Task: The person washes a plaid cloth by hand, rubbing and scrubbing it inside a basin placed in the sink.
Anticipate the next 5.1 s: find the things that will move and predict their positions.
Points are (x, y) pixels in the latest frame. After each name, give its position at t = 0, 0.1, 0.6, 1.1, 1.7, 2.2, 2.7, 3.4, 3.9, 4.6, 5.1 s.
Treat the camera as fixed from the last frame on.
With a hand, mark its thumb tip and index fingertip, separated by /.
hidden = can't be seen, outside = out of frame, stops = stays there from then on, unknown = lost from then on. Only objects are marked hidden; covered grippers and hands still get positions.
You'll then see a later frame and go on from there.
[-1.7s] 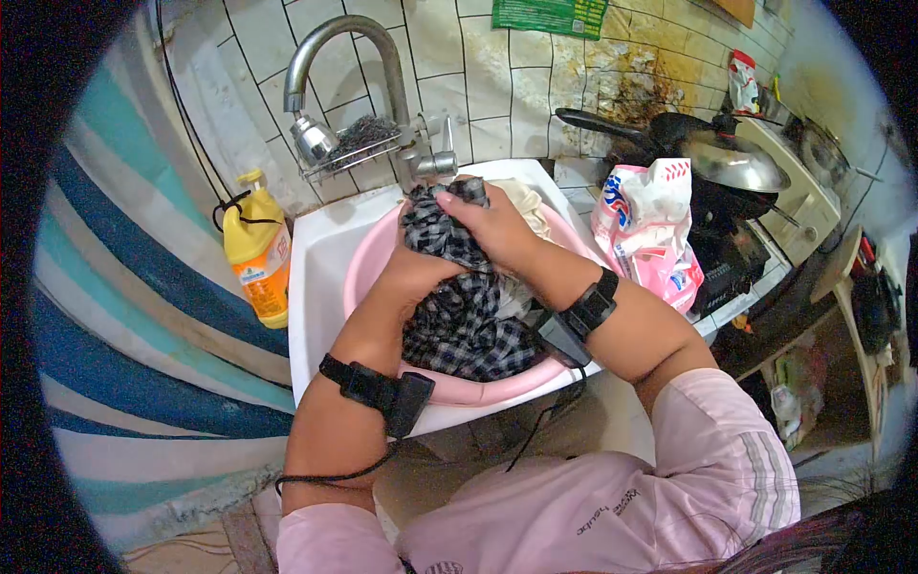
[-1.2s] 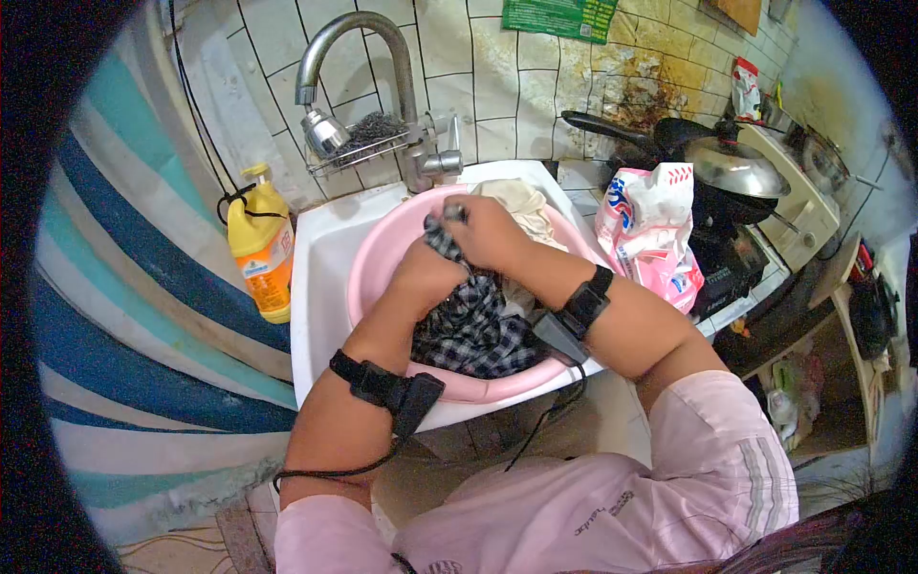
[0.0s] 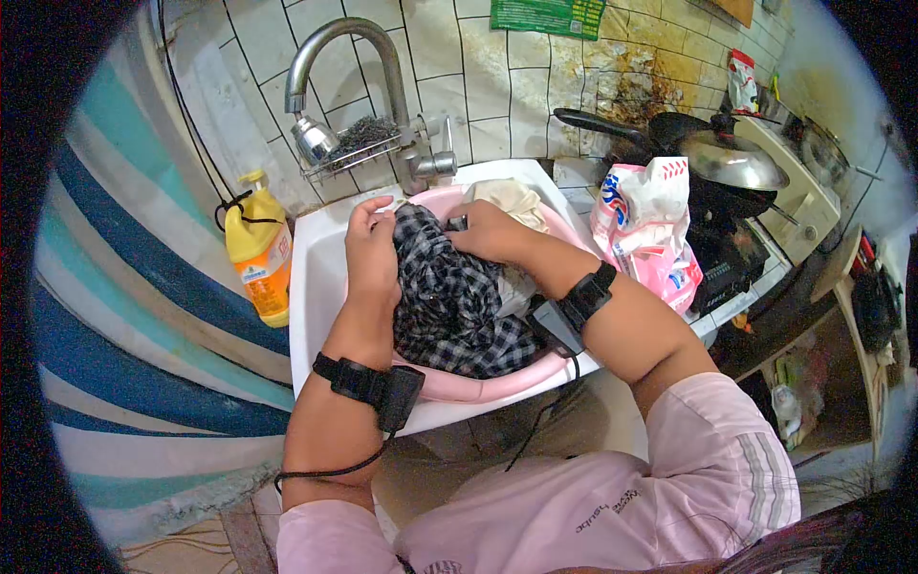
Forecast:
black and white plaid cloth: (452, 298) (452, 296) (455, 299) (461, 306) (463, 319) (452, 289) (456, 299) (455, 281) (445, 299) (455, 292) (454, 296)
left hand: (392, 209)/(390, 198) (406, 215)/(402, 201) (464, 245)/(444, 208) (407, 207)/(425, 205) (414, 207)/(431, 202) (399, 199)/(403, 208) (458, 240)/(438, 212) (434, 229)/(410, 205) (389, 209)/(391, 212) (440, 224)/(420, 194) (441, 244)/(430, 198)
right hand: (448, 231)/(443, 212) (450, 231)/(452, 223) (435, 206)/(455, 202) (428, 207)/(439, 206) (429, 216)/(438, 212) (458, 180)/(460, 178) (454, 184)/(454, 169) (487, 182)/(478, 163) (445, 247)/(432, 245) (454, 211)/(464, 197) (454, 227)/(443, 204)

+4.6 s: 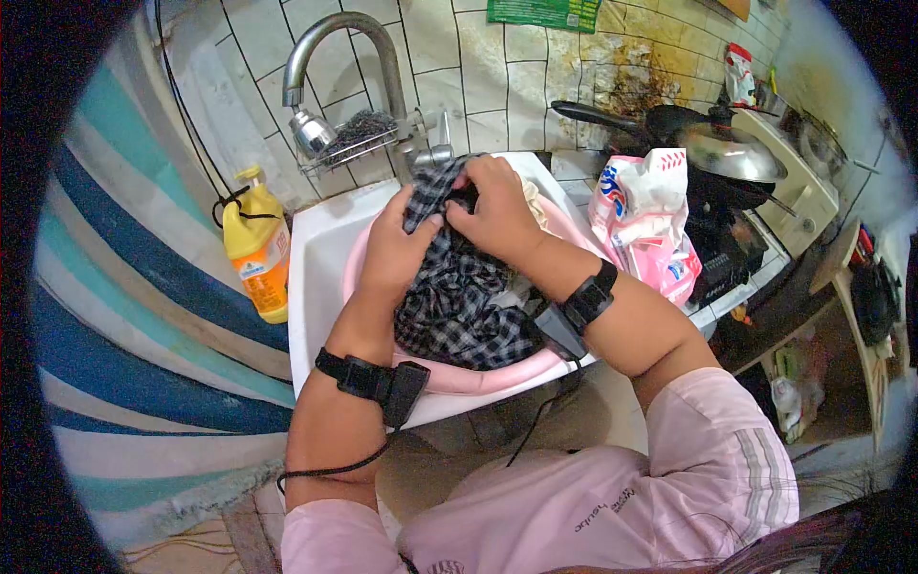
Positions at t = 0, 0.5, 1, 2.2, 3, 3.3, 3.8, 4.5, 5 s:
black and white plaid cloth: (455, 284) (453, 288) (461, 297) (467, 323) (467, 304) (467, 303) (466, 309) (469, 319) (466, 299)
left hand: (439, 217)/(418, 187) (440, 236)/(428, 190) (440, 242)/(439, 226) (448, 231)/(445, 220) (443, 237)/(441, 233) (442, 243)/(431, 240) (444, 237)/(439, 225) (453, 235)/(452, 218) (448, 237)/(451, 227)
right hand: (452, 203)/(462, 189) (452, 219)/(441, 197) (438, 195)/(448, 192) (415, 243)/(435, 239) (432, 201)/(445, 203) (428, 207)/(445, 208) (426, 214)/(442, 213) (425, 217)/(440, 218) (431, 203)/(441, 199)

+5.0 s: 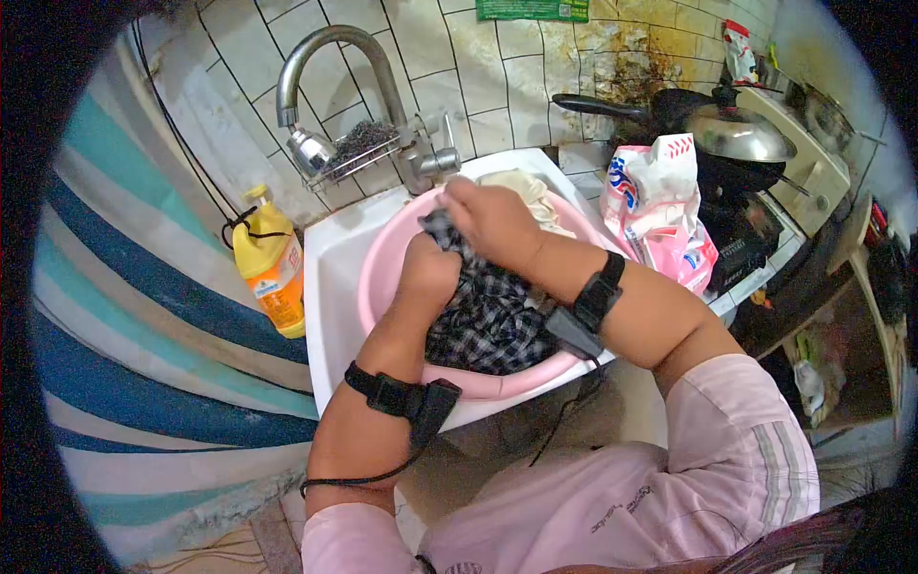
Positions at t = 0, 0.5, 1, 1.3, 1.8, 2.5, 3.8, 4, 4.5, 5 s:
black and white plaid cloth: (480, 304) (469, 285) (476, 319) (484, 316) (481, 309) (463, 292) (480, 321) (480, 295) (462, 295) (469, 306)
left hand: (458, 242)/(461, 232) (410, 224)/(403, 194) (408, 209)/(419, 200) (417, 197)/(452, 202) (429, 212)/(457, 207) (358, 204)/(389, 198) (430, 215)/(448, 211) (438, 202)/(453, 200) (370, 205)/(384, 206) (410, 199)/(418, 197)
right hand: (437, 211)/(448, 205) (454, 225)/(459, 201) (437, 247)/(438, 228) (434, 227)/(449, 227) (436, 213)/(446, 209) (442, 214)/(453, 198) (426, 233)/(437, 231) (455, 190)/(460, 195) (468, 263)/(448, 206) (431, 245)/(426, 201)

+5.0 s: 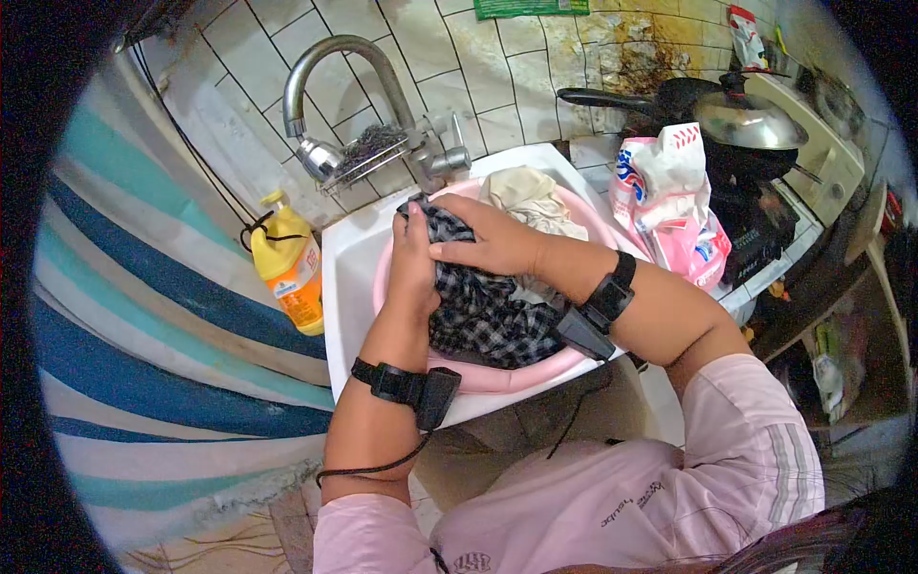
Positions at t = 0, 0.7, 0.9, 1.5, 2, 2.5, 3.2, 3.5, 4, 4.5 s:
black and white plaid cloth: (479, 301) (492, 303) (487, 302) (491, 313) (493, 300) (480, 295) (485, 318) (485, 322) (479, 303) (487, 300)
left hand: (418, 200)/(427, 197) (433, 201)/(448, 198) (425, 205)/(453, 200) (421, 213)/(447, 209) (443, 203)/(468, 208) (430, 226)/(393, 206) (455, 283)/(467, 272) (458, 288)/(466, 281) (439, 251)/(432, 211) (484, 265)/(475, 222)
right hand: (439, 244)/(433, 201) (452, 213)/(458, 210) (445, 208)/(456, 209) (443, 232)/(446, 226) (460, 204)/(468, 205) (464, 232)/(438, 198) (469, 283)/(468, 273) (469, 291)/(462, 280) (477, 260)/(446, 233) (472, 218)/(437, 198)

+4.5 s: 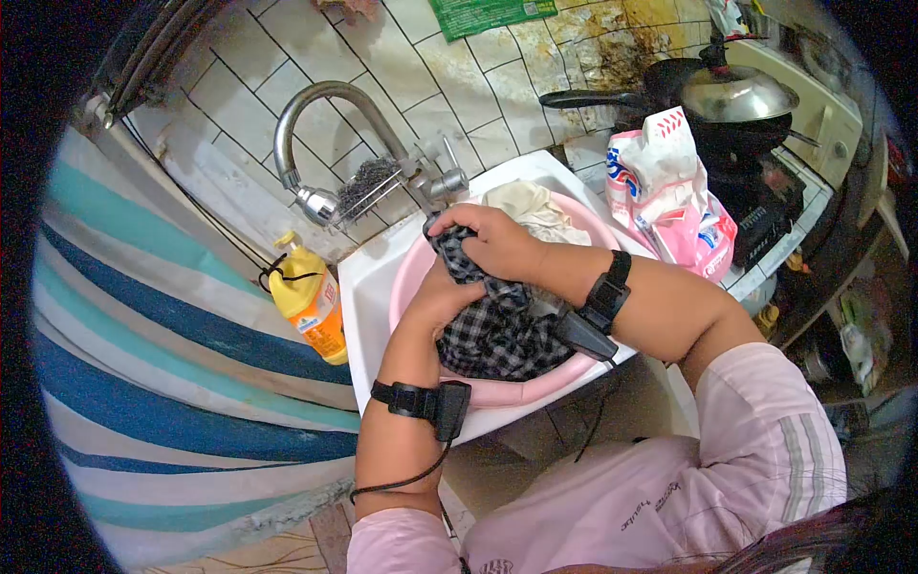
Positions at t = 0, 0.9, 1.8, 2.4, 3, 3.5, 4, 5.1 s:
black and white plaid cloth: (495, 316) (499, 320) (496, 307) (493, 323) (496, 339) (496, 317) (499, 333) (482, 302)
left hand: (488, 283)/(476, 242) (483, 277)/(469, 254) (470, 267)/(449, 241) (432, 232)/(449, 220) (436, 237)/(460, 234) (425, 229)/(448, 234) (426, 231)/(451, 233) (410, 237)/(409, 228)
right hand: (470, 240)/(433, 225) (450, 241)/(458, 235) (451, 220)/(457, 217) (437, 241)/(444, 234) (427, 271)/(438, 263) (441, 235)/(453, 236) (441, 247)/(455, 247) (443, 231)/(444, 209)

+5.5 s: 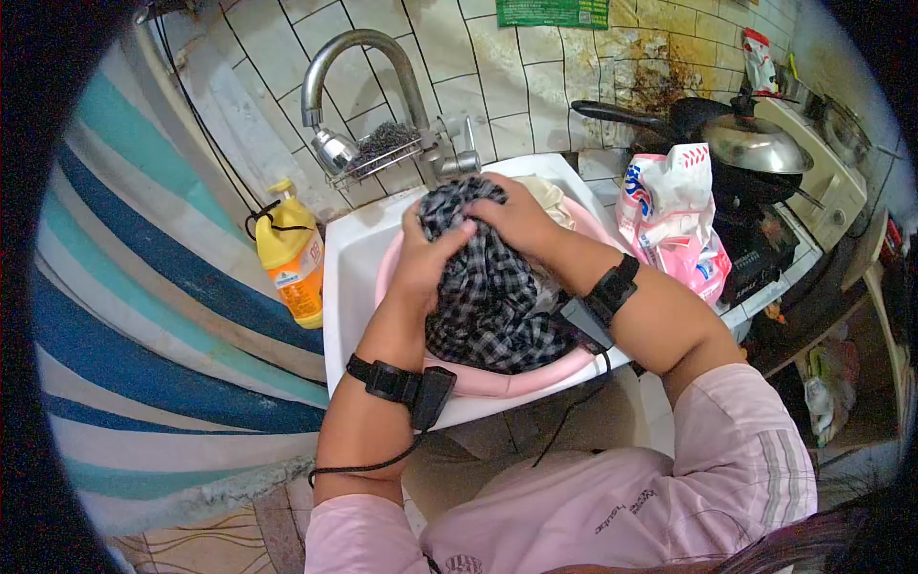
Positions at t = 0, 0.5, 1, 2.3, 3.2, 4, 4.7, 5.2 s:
black and white plaid cloth: (485, 284) (481, 299) (489, 312) (490, 308) (485, 318) (489, 311) (498, 301) (500, 299)
left hand: (469, 224)/(442, 199) (472, 243)/(465, 218) (474, 241)/(460, 217) (439, 244)/(438, 225) (449, 277)/(443, 247) (488, 261)/(481, 225) (494, 245)/(475, 208) (483, 262)/(485, 240)
right hand: (471, 208)/(464, 184) (461, 242)/(443, 208) (447, 231)/(457, 224) (467, 262)/(448, 236) (484, 280)/(470, 264) (464, 238)/(441, 220) (465, 203)/(471, 201) (467, 196)/(465, 188)

